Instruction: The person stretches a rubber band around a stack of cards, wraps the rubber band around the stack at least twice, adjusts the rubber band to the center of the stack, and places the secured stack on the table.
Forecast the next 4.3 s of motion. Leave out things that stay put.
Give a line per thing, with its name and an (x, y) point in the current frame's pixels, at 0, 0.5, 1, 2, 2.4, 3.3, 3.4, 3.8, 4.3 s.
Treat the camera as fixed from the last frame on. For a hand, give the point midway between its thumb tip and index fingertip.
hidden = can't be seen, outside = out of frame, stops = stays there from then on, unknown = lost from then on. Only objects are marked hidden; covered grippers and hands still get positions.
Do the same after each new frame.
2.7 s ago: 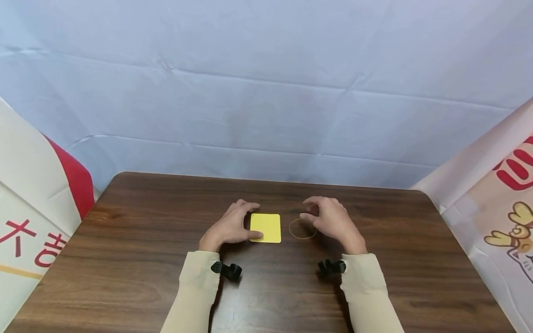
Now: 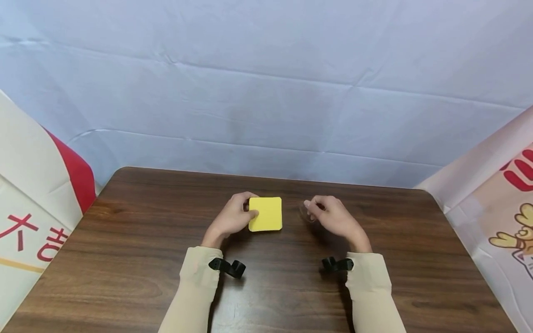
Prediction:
stack of yellow and green square cards: (266, 214) (265, 208) (266, 207) (268, 205) (271, 206) (280, 212) (280, 211) (284, 213) (268, 191)
thin tan rubber band: (307, 213) (311, 201) (315, 191) (302, 203) (293, 206) (286, 211) (286, 210) (283, 211) (275, 208)
left hand: (266, 206) (265, 201) (265, 199) (266, 199) (270, 199) (278, 205) (278, 205) (281, 205) (264, 187)
right hand: (313, 209) (318, 190) (325, 178) (302, 200) (294, 207) (287, 211) (286, 211) (285, 212) (284, 226)

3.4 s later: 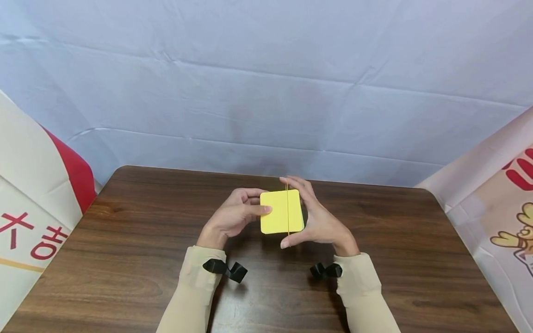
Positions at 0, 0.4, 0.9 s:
stack of yellow and green square cards: (281, 211) (286, 213) (269, 190)
thin tan rubber band: (288, 210) (285, 210) (277, 207)
left hand: (280, 204) (283, 204) (265, 186)
right hand: (288, 210) (286, 211) (285, 226)

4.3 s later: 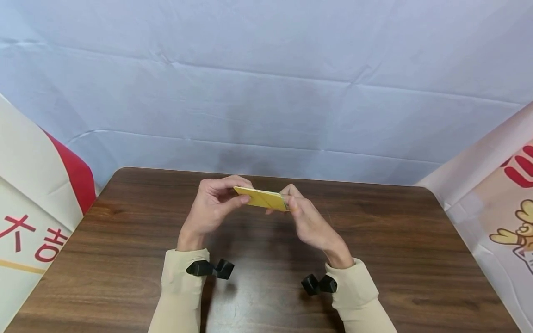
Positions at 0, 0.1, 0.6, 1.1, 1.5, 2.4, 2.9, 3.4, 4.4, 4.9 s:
stack of yellow and green square cards: (261, 199) (262, 202) (271, 208) (282, 224) (284, 223) (287, 215) (288, 210) (281, 204) (281, 207) (277, 210)
thin tan rubber band: (270, 205) (271, 206) (278, 209) (287, 222) (288, 223) (292, 212) (292, 211) (285, 204) (284, 207) (279, 210)
left hand: (257, 196) (259, 200) (267, 209) (277, 221) (279, 226) (278, 222) (278, 218) (274, 210) (279, 213) (274, 211)
right hand: (283, 204) (283, 206) (292, 207) (287, 214) (285, 211) (292, 203) (296, 202) (302, 193) (294, 210) (291, 213)

